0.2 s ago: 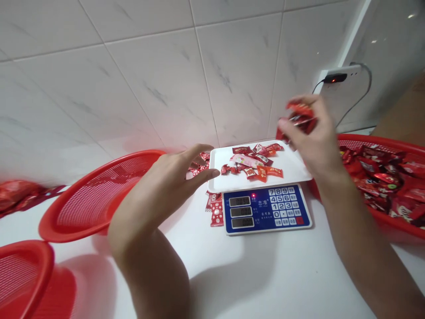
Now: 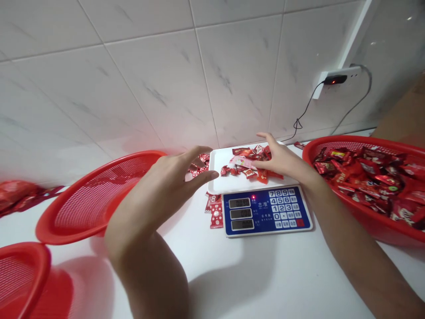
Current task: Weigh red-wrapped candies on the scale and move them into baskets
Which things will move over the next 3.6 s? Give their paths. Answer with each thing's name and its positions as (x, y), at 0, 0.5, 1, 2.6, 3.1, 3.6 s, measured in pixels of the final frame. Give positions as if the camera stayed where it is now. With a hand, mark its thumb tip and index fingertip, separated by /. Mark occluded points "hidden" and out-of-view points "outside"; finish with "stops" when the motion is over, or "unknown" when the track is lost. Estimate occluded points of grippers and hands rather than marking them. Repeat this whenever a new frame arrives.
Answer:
handful of red-wrapped candies: (264, 152) (271, 140) (277, 137) hidden hidden hidden
left hand: (217, 170)/(212, 157) (216, 171)/(213, 157) (217, 172)/(213, 157) (217, 197)/(213, 163) (249, 169)/(245, 165) (249, 166)/(249, 161)
right hand: (251, 162)/(253, 138) (255, 142)/(261, 140) (259, 140)/(265, 128) (291, 183)/(276, 145) (263, 179)/(247, 147) (250, 179)/(244, 154)

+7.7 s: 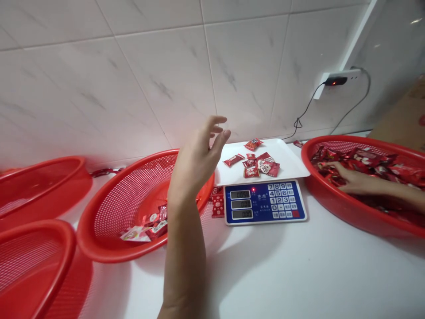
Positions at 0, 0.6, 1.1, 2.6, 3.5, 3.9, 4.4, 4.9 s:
few red-wrapped candies: hidden (327, 126) (283, 124) (288, 162) stops
orange-red wrapped candies: hidden hidden hidden hidden (269, 137) (280, 128) (271, 142) (278, 133)
left hand: (227, 132)/(228, 122) (238, 138)/(239, 130) (240, 142)/(240, 134) (240, 141)/(240, 132) (240, 144)/(240, 134) (239, 145)/(240, 135) (239, 146)/(240, 135) (242, 147)/(242, 137)
right hand: (326, 187)/(320, 166) (311, 139)/(307, 136) (265, 134)/(269, 116) unknown

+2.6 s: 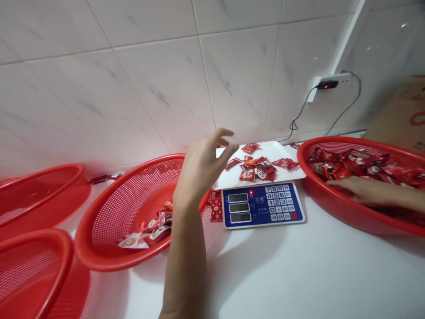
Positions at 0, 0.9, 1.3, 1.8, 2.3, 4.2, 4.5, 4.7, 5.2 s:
orange-red wrapped candies: hidden (265, 140) (274, 132) (267, 145) (273, 136) hidden hidden hidden hidden
left hand: (235, 145)/(235, 137) (235, 148)/(236, 139) (235, 149)/(235, 140) (234, 150)/(235, 140) (237, 151)/(237, 141) (242, 175)/(234, 144) (249, 180)/(244, 148) (252, 177)/(251, 165) (251, 180)/(255, 159)

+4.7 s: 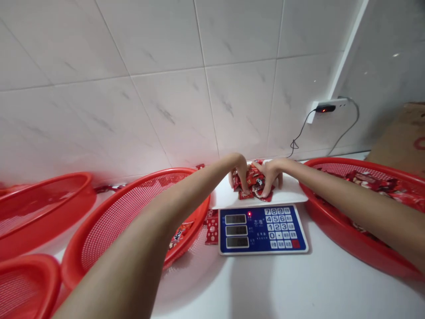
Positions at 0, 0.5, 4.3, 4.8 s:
red plastic mesh basket: (25, 291) (25, 291) (25, 291) (82, 253)
pile of red-wrapped candies: (252, 180) (252, 179) (173, 203) hidden
right hand: (261, 205)/(253, 165) (252, 194)/(248, 185) unknown

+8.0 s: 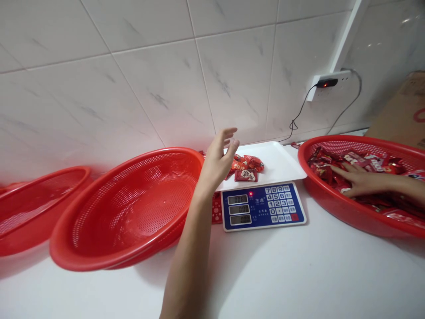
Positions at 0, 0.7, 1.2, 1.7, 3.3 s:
red and white wrapped candies: hidden hidden (372, 158) (264, 150) (260, 157)

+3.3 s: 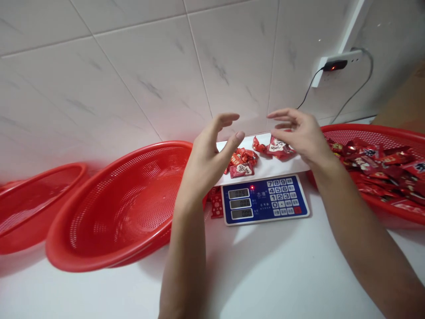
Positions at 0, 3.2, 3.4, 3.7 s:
left hand: (242, 134)/(243, 121) (243, 157)/(236, 134) (244, 178)/(230, 149) (240, 181)/(233, 154)

